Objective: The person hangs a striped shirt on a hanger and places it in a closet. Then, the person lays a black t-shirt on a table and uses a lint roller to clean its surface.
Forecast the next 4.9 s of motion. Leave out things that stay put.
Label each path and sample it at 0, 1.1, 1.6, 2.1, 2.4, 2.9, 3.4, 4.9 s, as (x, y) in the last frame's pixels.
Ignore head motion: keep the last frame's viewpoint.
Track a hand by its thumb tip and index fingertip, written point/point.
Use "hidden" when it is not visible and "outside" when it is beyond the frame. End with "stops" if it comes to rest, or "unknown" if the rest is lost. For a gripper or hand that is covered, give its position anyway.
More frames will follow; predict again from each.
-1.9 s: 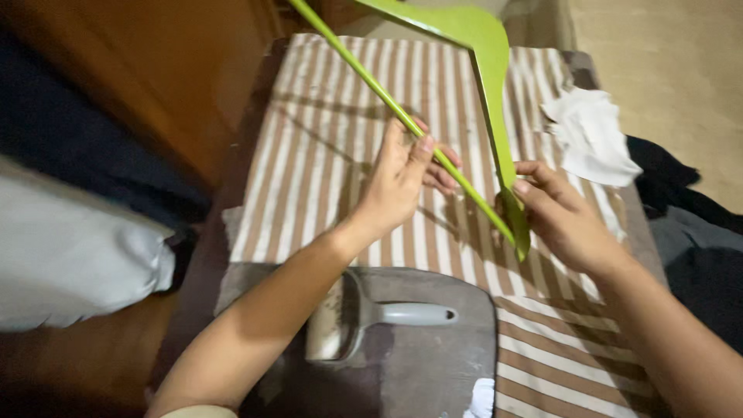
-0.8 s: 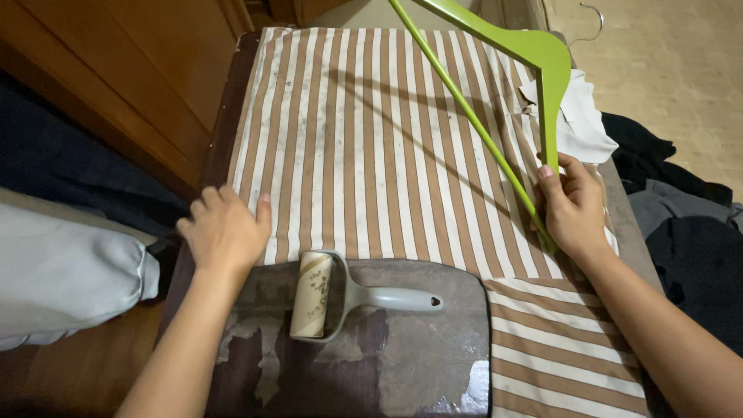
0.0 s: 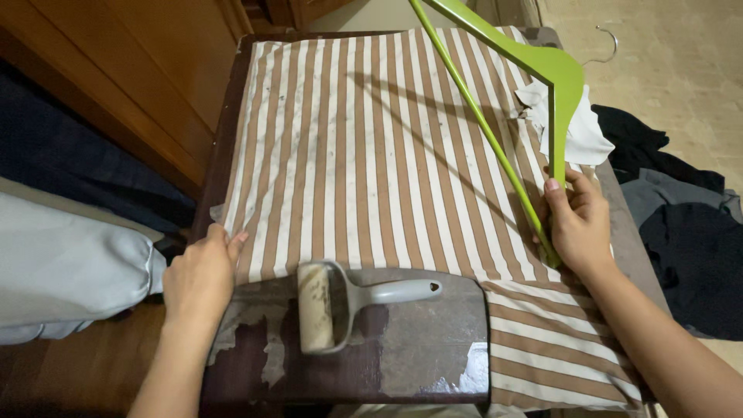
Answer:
green clothes hanger: (557, 81) (657, 129) (695, 144) (711, 149) (720, 152) (655, 116) (589, 80) (574, 82)
left hand: (244, 235)/(221, 245) (504, 105)/(501, 100) (506, 90)/(500, 95) (518, 116)/(503, 98) (504, 90)/(497, 92) (522, 86)/(522, 85) (535, 94)/(535, 88) (524, 160)/(533, 146)
right hand: (551, 182)/(545, 176) (656, 224)/(668, 198) (701, 241)/(717, 212) (722, 245)/(733, 219) (735, 249)/(742, 219) (663, 196)/(676, 170) (582, 140)/(578, 130) (579, 109)/(568, 119)

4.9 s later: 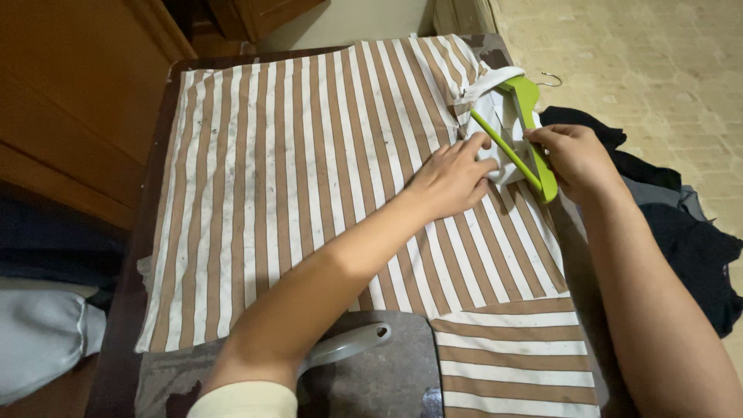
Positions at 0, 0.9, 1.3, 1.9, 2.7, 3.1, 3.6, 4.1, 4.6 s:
green clothes hanger: (525, 102) (518, 85) (521, 82) (522, 121) (528, 116) (537, 113) (533, 104) stops
left hand: (481, 184)/(490, 169) (477, 219)/(489, 216) (500, 153)/(513, 146) (490, 156)/(499, 149) (508, 205)/(503, 153) (506, 166)/(519, 156) (429, 127)/(444, 112) (466, 150)/(481, 147) (458, 145)/(466, 143)
right hand: (532, 130)/(522, 139) (501, 128)/(507, 142) (506, 139)/(506, 144) (517, 157)/(534, 177) (550, 114)/(558, 119) (562, 105)/(572, 100) (508, 126)/(522, 128) (496, 130)/(499, 120) (488, 144)/(496, 136)

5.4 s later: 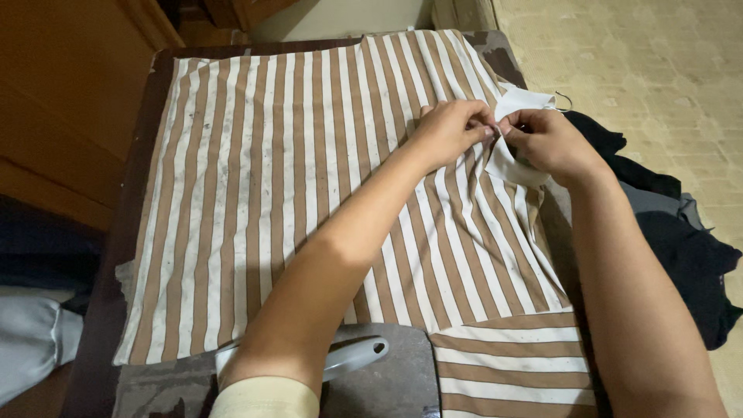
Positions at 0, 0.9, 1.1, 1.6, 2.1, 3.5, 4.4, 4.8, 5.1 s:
green clothes hanger: hidden hidden hidden hidden hidden (547, 103) (560, 119) (554, 122) (551, 122)
brown and white striped shirt: (342, 183) (342, 183) (342, 184) (341, 183) (338, 186) (341, 180) (364, 195) (370, 188) (370, 184)
left hand: (490, 134)/(488, 125) (491, 138)/(497, 128) (489, 137)/(496, 124) (484, 141)/(484, 129) (486, 129)/(484, 134) (445, 148)/(441, 117) (353, 161)/(350, 135) (262, 193)/(253, 164) (227, 215)/(211, 184)
right hand: (502, 131)/(499, 136) (503, 131)/(495, 139) (505, 131)/(496, 139) (494, 133)/(495, 142) (498, 127)/(491, 135) (521, 140)/(548, 146) (542, 148)/(551, 154) (530, 184)/(571, 191) (538, 180)/(561, 201)

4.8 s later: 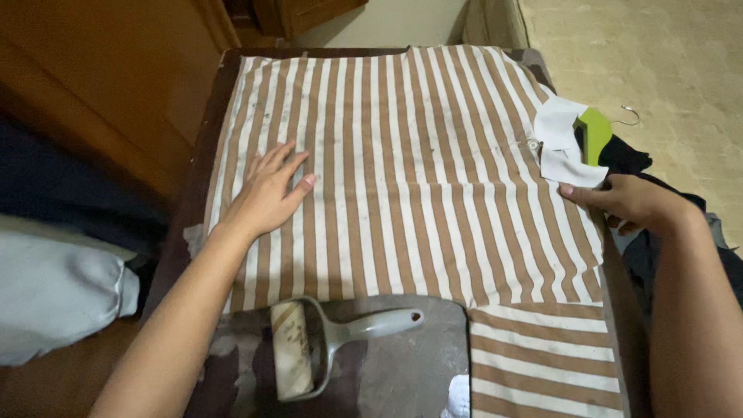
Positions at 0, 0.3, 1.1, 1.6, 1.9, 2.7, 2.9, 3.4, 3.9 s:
green clothes hanger: (596, 131) (593, 131) (584, 105) (499, 7) (382, 6) (161, 59) (156, 59) outside outside
brown and white striped shirt: (406, 186) (406, 182) (405, 189) (392, 188) (331, 208) (255, 265) (270, 249) (174, 312) outside
left hand: (313, 178)/(305, 153) (280, 196)/(267, 168) (255, 200)/(236, 176) (218, 217)/(202, 215) (127, 265)/(103, 263) outside outside outside outside
right hand: (568, 190)/(610, 200) (576, 187)/(598, 210) (592, 155)/(578, 161) (506, 142)/(503, 93) (463, 139)/(441, 82) (388, 155)/(352, 116) (370, 155)/(325, 107) (206, 225)/(145, 194) outside

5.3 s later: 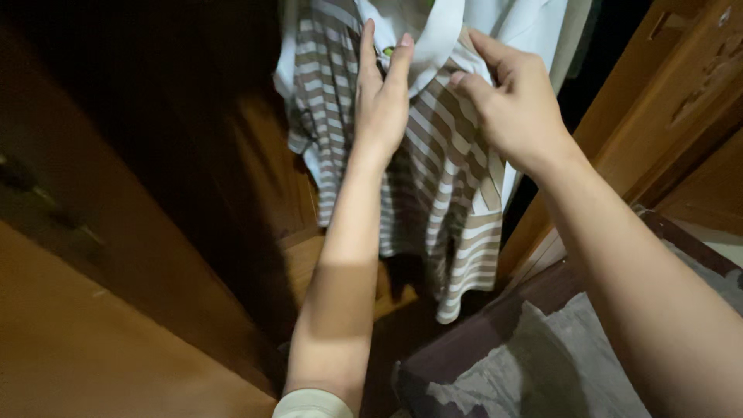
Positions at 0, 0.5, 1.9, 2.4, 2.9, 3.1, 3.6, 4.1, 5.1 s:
green clothes hanger: (389, 51) (359, 12) hidden hidden hidden hidden hidden hidden hidden
brown and white striped shirt: (412, 157) (356, 134) (421, 119) (423, 103) (374, 114) (460, 270) stops
left hand: (406, 44)/(371, 23) (415, 14)/outside outside unknown
right hand: (453, 77)/(445, 30) (424, 28)/outside unknown

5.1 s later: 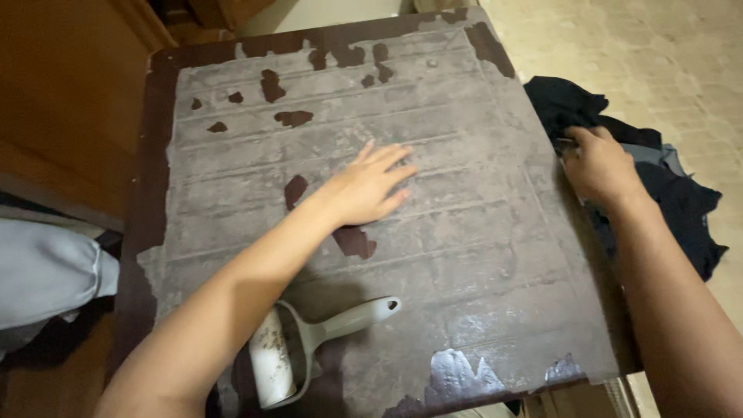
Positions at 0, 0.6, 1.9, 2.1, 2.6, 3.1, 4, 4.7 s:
black t-shirt with red logo: (685, 215) (665, 187) (482, 116) (393, 132) (299, 161) (335, 173) (331, 158) (332, 177)
left hand: (404, 195)/(415, 169) (473, 196)/(480, 170) (460, 131)/(473, 101) (342, 75)/(348, 52) (238, 157)/(216, 123) (240, 160)/(227, 151) (187, 144)/(193, 139) (134, 145)/(142, 140)
right hand: (568, 155)/(569, 134) (628, 198)/(635, 194) outside outside outside (441, 88)/(472, 60) (435, 130)/(457, 120) (525, 69)/(515, 40)

